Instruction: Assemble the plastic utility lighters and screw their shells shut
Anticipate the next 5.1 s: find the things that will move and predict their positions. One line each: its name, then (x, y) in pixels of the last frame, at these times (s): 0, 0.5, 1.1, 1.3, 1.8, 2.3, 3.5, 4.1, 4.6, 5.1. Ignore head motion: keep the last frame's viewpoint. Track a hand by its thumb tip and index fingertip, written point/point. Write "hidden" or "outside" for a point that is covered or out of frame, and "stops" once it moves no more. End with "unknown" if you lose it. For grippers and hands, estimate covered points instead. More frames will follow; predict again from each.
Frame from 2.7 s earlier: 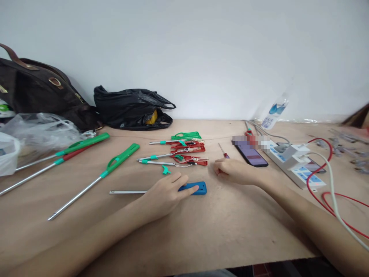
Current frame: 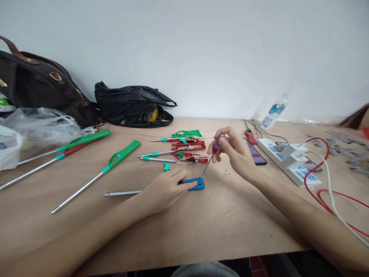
small purple-handled screwdriver: (213, 152) (209, 159) (208, 162) (208, 163) (208, 161) (209, 161) (205, 165) stops
right hand: (219, 137)/(217, 139) (211, 151)/(209, 152) (208, 157)/(205, 155) (209, 157)/(203, 155) (206, 158)/(207, 161) (213, 154)/(213, 157) (204, 159)/(207, 161) (203, 158)/(209, 160) (204, 161)/(206, 163) (201, 159)/(204, 162)

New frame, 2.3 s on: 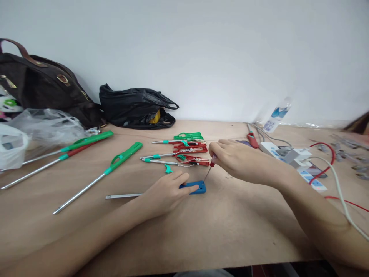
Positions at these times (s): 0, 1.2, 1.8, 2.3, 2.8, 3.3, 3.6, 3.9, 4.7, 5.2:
small purple-handled screwdriver: (212, 164) (208, 168) (209, 165) (209, 168) (208, 167) (208, 169) (208, 168) (207, 170) (206, 169) (211, 169)
right hand: (215, 157)/(215, 161) (206, 162)/(209, 164) (205, 161)/(211, 163) (206, 164)/(208, 166) (203, 162)/(206, 165) (202, 164)/(205, 163) (205, 159)/(206, 161) (203, 165)/(208, 165) (200, 163)/(204, 162) (205, 168)/(207, 167)

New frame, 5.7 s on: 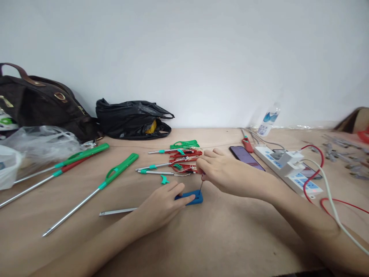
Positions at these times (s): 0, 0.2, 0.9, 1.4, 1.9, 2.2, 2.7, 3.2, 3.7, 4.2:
blue utility lighter: (184, 195) (183, 196) (181, 197) (180, 198) (178, 202) (181, 201) (171, 218) (134, 163) (130, 168) (123, 176)
small purple-handled screwdriver: (204, 178) (202, 180) (198, 180) (201, 177) (199, 180) (201, 182) (222, 150) (214, 162) hidden hidden
left hand: (183, 201)/(195, 197) (184, 202)/(195, 198) (183, 201)/(195, 197) (183, 201)/(195, 198) (185, 202)/(195, 198) (184, 205)/(196, 199) (172, 214)/(187, 208) (140, 162)/(143, 155) (153, 166)/(156, 164) (162, 174)/(166, 173)
right hand: (202, 173)/(203, 174) (197, 174)/(204, 172) (203, 178)/(201, 183) (203, 173)/(204, 176) (199, 176)/(205, 175) (200, 175)/(211, 176) (223, 150)/(224, 151) (217, 162)/(219, 164) (200, 176)/(198, 168) (204, 173)/(198, 167)

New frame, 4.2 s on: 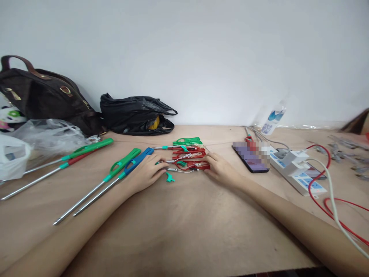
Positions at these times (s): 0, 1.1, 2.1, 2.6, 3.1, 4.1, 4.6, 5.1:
red lighter shell half: (194, 165) (198, 156) (195, 197) (195, 197) (195, 197) (193, 197) stops
metal lighter tube with wired igniter: (168, 169) (170, 169) (172, 165) (173, 165) (170, 177) (168, 193) (166, 194) (170, 194)
left hand: (165, 169)/(169, 169) (165, 168)/(167, 171) (166, 166)/(169, 167) (166, 167)/(170, 166) (166, 173)/(167, 179) (164, 191)/(165, 197) (163, 193)/(169, 195) (168, 192)/(166, 201)
right hand: (206, 169)/(201, 163) (215, 157)/(209, 153) (206, 177)/(206, 179) (209, 169)/(208, 165) (210, 177)/(210, 178) (208, 194)/(207, 195) (208, 192)/(205, 193) (208, 191)/(204, 192)

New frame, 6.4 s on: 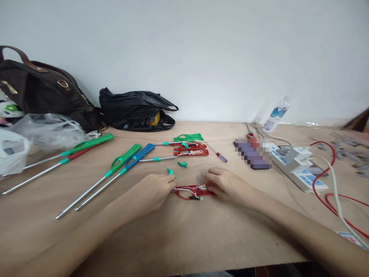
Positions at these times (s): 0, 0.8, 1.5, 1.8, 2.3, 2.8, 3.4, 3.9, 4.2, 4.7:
metal lighter tube with wired igniter: (174, 189) (168, 189) (162, 191) (162, 191) (162, 191) (161, 191) (161, 190) stops
teal plastic trigger: (171, 172) (171, 172) (171, 176) (172, 175) (186, 192) (189, 191) (190, 191) (191, 191) (191, 190) (193, 189)
left hand: (163, 188)/(168, 196) (167, 183)/(170, 185) (167, 171)/(171, 175) (166, 170)/(173, 175) (182, 185)/(186, 192) (183, 185)/(187, 192) (185, 185)/(189, 191) (186, 185)/(189, 190) (186, 185)/(190, 190) (188, 186)/(193, 189)
right hand: (210, 186)/(209, 189) (208, 187)/(208, 190) (203, 202)/(203, 198) (203, 198)/(203, 198) (203, 189)/(204, 192) stops

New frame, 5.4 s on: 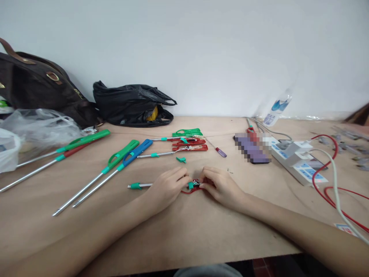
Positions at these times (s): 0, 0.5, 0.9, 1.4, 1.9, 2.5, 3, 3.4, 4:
left hand: (188, 180)/(191, 184) (191, 183)/(187, 187) (191, 183)/(186, 187) (190, 183)/(188, 186) (189, 190)/(192, 185) (190, 191)/(191, 188) (190, 192)/(186, 193) (189, 190)/(186, 193) (185, 181)/(189, 184)
right hand: (203, 184)/(203, 186) (204, 186)/(204, 189) (205, 185)/(204, 191) (201, 185)/(200, 192) (201, 185)/(202, 191) (203, 185)/(204, 191) (203, 186)/(205, 191) (199, 190)/(199, 192) (203, 184)/(199, 186)

